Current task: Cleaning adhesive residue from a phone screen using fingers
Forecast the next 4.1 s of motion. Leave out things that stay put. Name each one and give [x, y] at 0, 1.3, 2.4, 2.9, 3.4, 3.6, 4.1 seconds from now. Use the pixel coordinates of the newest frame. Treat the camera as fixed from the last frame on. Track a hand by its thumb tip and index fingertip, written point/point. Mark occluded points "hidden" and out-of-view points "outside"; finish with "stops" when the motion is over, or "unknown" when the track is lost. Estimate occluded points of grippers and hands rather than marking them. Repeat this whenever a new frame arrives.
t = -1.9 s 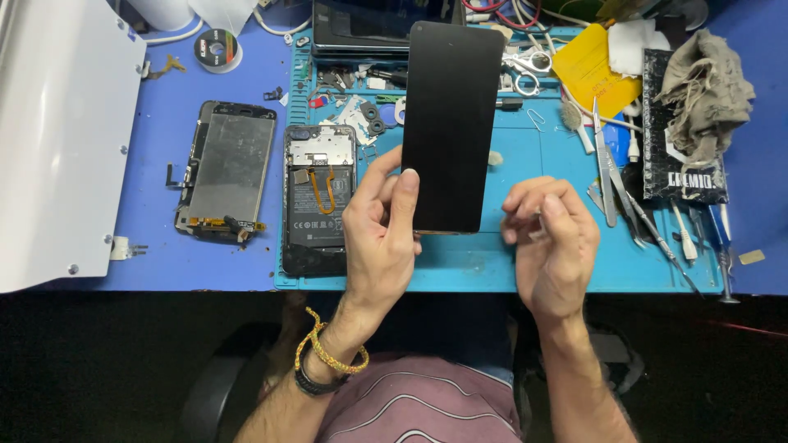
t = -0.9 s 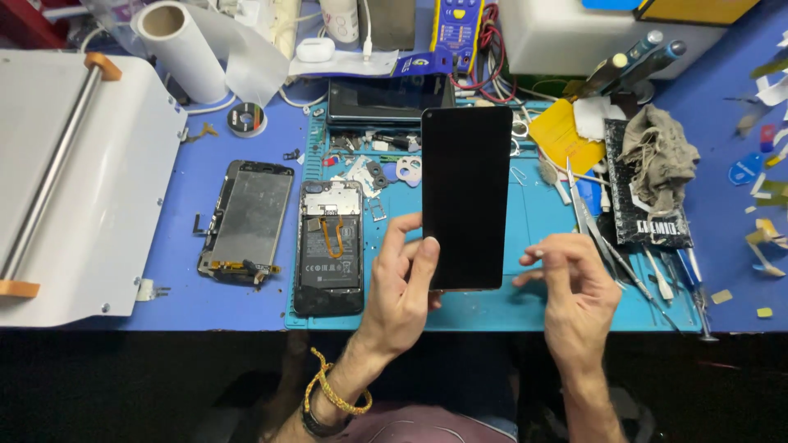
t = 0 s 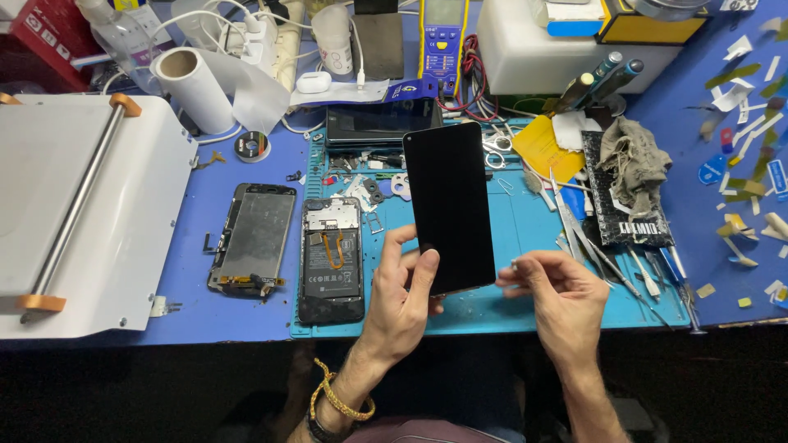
black phone screen panel: [449, 209] [469, 247] [465, 285] stops
small whitish adhesive wad: [513, 266] [566, 238] [558, 237] [549, 271] [505, 276] [501, 275] [508, 280]
left hand: [434, 254]/[431, 237] [451, 284]/[460, 299] [456, 324]/[447, 239] [497, 308]/[503, 298] stops
right hand: [522, 257]/[515, 264] [549, 236]/[560, 230] [562, 232]/[556, 225] [550, 266]/[553, 265] [512, 272]/[504, 268] [520, 311]/[505, 274] [528, 342]/[513, 287]

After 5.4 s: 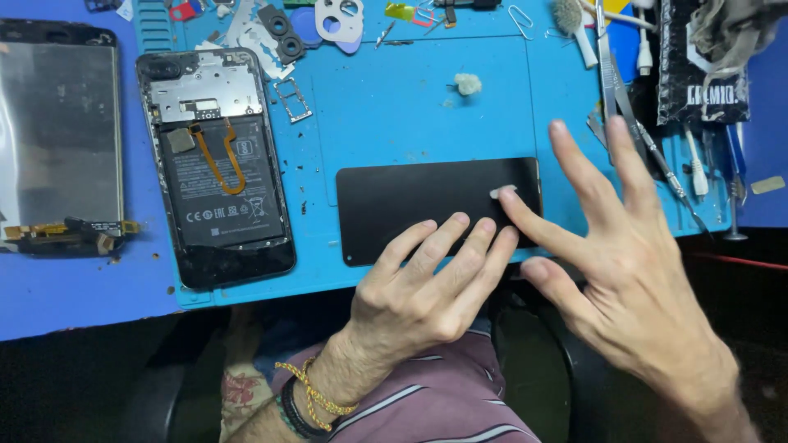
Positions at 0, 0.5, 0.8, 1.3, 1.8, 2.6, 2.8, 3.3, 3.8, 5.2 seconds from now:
small whitish adhesive wad: [501, 191] [489, 172] [488, 174] [491, 176] [498, 203] [512, 180] [516, 175] [513, 174] [517, 190] [508, 190]
left hand: [497, 258]/[511, 233] [497, 252]/[508, 236] [495, 258]/[506, 236] [501, 257]/[511, 238] [502, 257]/[519, 236] [507, 280]/[522, 251] [518, 271]/[534, 250] [506, 278]/[525, 253] [513, 272]/[526, 253] [508, 253]/[513, 247]
right hand: [525, 267]/[498, 194] [493, 216]/[483, 154] [496, 212]/[484, 151] [497, 214]/[490, 153] [514, 187]/[514, 191] [515, 217]/[515, 158] [518, 225]/[516, 169] [506, 217]/[516, 161] [524, 241]/[520, 190] [517, 236]/[513, 187]

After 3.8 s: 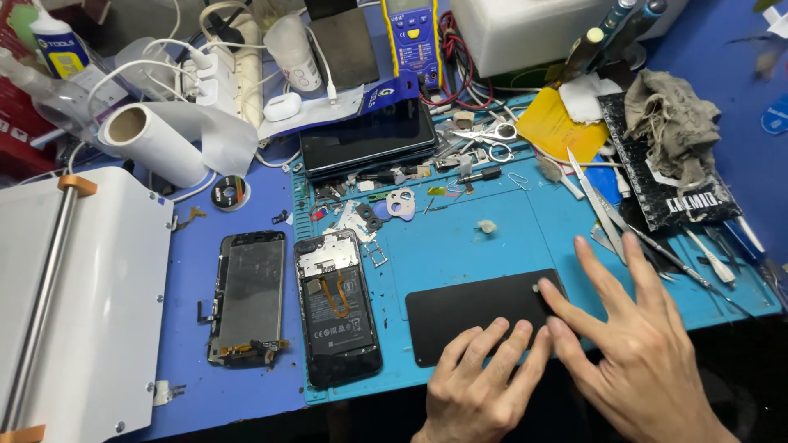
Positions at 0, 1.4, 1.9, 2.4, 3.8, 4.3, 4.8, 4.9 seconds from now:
small whitish adhesive wad: [537, 288] [529, 289] [537, 297] [530, 294] [517, 300] [511, 286] [505, 285] [514, 293]
left hand: [537, 349]/[548, 335] [536, 337]/[543, 333] [536, 343]/[538, 333] [533, 343]/[538, 329] [522, 347]/[526, 340] [517, 348]/[524, 346] [520, 347]/[526, 343] [524, 343]/[526, 346]
right hand: [554, 328]/[538, 288] [544, 324]/[531, 286] [550, 334]/[528, 302] [547, 331]/[521, 301] [536, 340]/[515, 306] [512, 323]/[497, 289] [514, 328]/[499, 286] [536, 335]/[518, 298]

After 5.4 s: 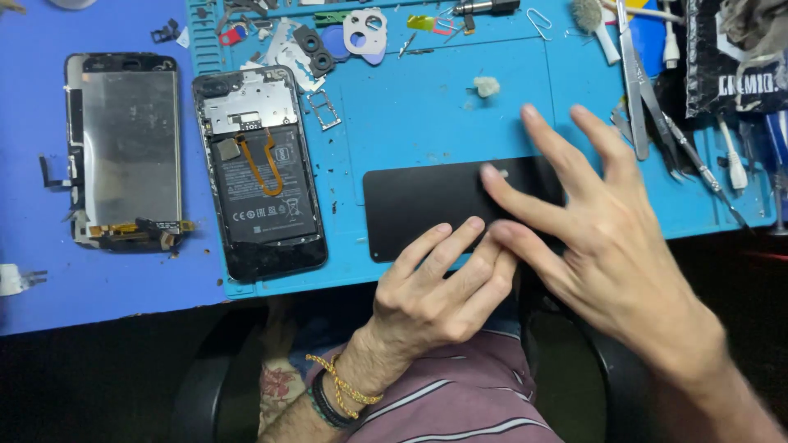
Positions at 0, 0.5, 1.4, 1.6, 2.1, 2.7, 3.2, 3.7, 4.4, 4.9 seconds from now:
small whitish adhesive wad: [501, 175] [497, 162] [484, 166] [468, 168] [456, 167] [454, 168] [452, 166] [452, 160] [421, 181] [398, 196]
left hand: [507, 261]/[514, 251] [499, 259]/[513, 246] [494, 257]/[499, 260] [491, 257]/[498, 260] [480, 265]/[491, 266] [482, 263]/[490, 270] [483, 262]/[489, 272] [483, 266]/[484, 278] [480, 267]/[486, 275] [475, 275]/[495, 265]
right hand: [500, 227]/[485, 178] [492, 211]/[473, 157] [493, 150]/[491, 154] [494, 169]/[473, 163] [472, 197]/[458, 166] [475, 196]/[456, 163] [475, 193]/[451, 159] [462, 200]/[439, 161] [409, 170]/[404, 183] [445, 216]/[409, 196]

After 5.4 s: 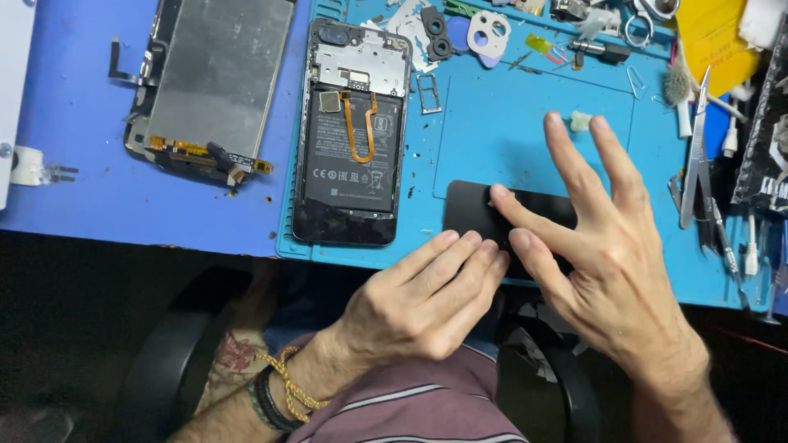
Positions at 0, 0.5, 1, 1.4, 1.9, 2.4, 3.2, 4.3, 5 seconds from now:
small whitish adhesive wad: [491, 203] [501, 210] [507, 213] [493, 203] [498, 213] [500, 211] [501, 210] [500, 225] [459, 198]
left hand: [491, 277]/[504, 258] [523, 293]/[532, 276] [530, 285]/[540, 271] [532, 290]/[525, 294] [472, 255]/[477, 250] [468, 259]/[473, 251] [470, 257]/[475, 249] [459, 252]/[475, 250] [459, 257]/[472, 249]
right hand: [519, 230]/[491, 194] [540, 245]/[503, 209] [538, 254]/[507, 219] [507, 231]/[498, 192] [525, 251]/[505, 213] [524, 255]/[505, 214] [503, 254]/[483, 217] [540, 245]/[540, 241] [474, 190]/[473, 190]

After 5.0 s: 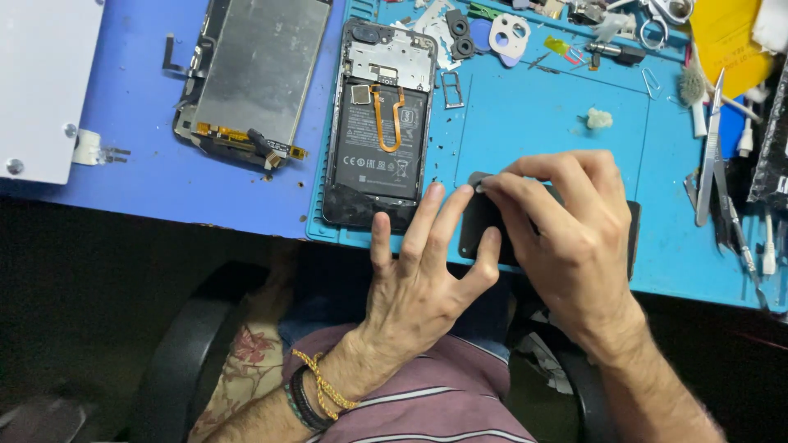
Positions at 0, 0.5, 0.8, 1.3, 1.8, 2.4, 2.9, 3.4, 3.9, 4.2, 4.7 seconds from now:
small whitish adhesive wad: [480, 187] [476, 187] [473, 192] [484, 195] [470, 181] [469, 175] [468, 170] [469, 166] [471, 168] [469, 162] [465, 164]
left hand: [477, 246]/[491, 237] [486, 245]/[489, 239] [486, 245]/[486, 238] [489, 252]/[491, 241] [485, 248]/[482, 243] [480, 251]/[485, 242] [476, 248]/[473, 256] [477, 247]/[475, 255] [480, 250]/[481, 251] [479, 248]/[481, 249] [476, 252]/[475, 258]
right hand: [494, 179]/[493, 179] [499, 235]/[484, 184] [493, 237]/[477, 193] [507, 241]/[481, 200] [478, 221]/[472, 171] [477, 214]/[474, 165] [472, 201]/[470, 152] [473, 199]/[473, 155] [473, 204]/[476, 162] [475, 193]/[475, 153] [472, 198]/[467, 158]

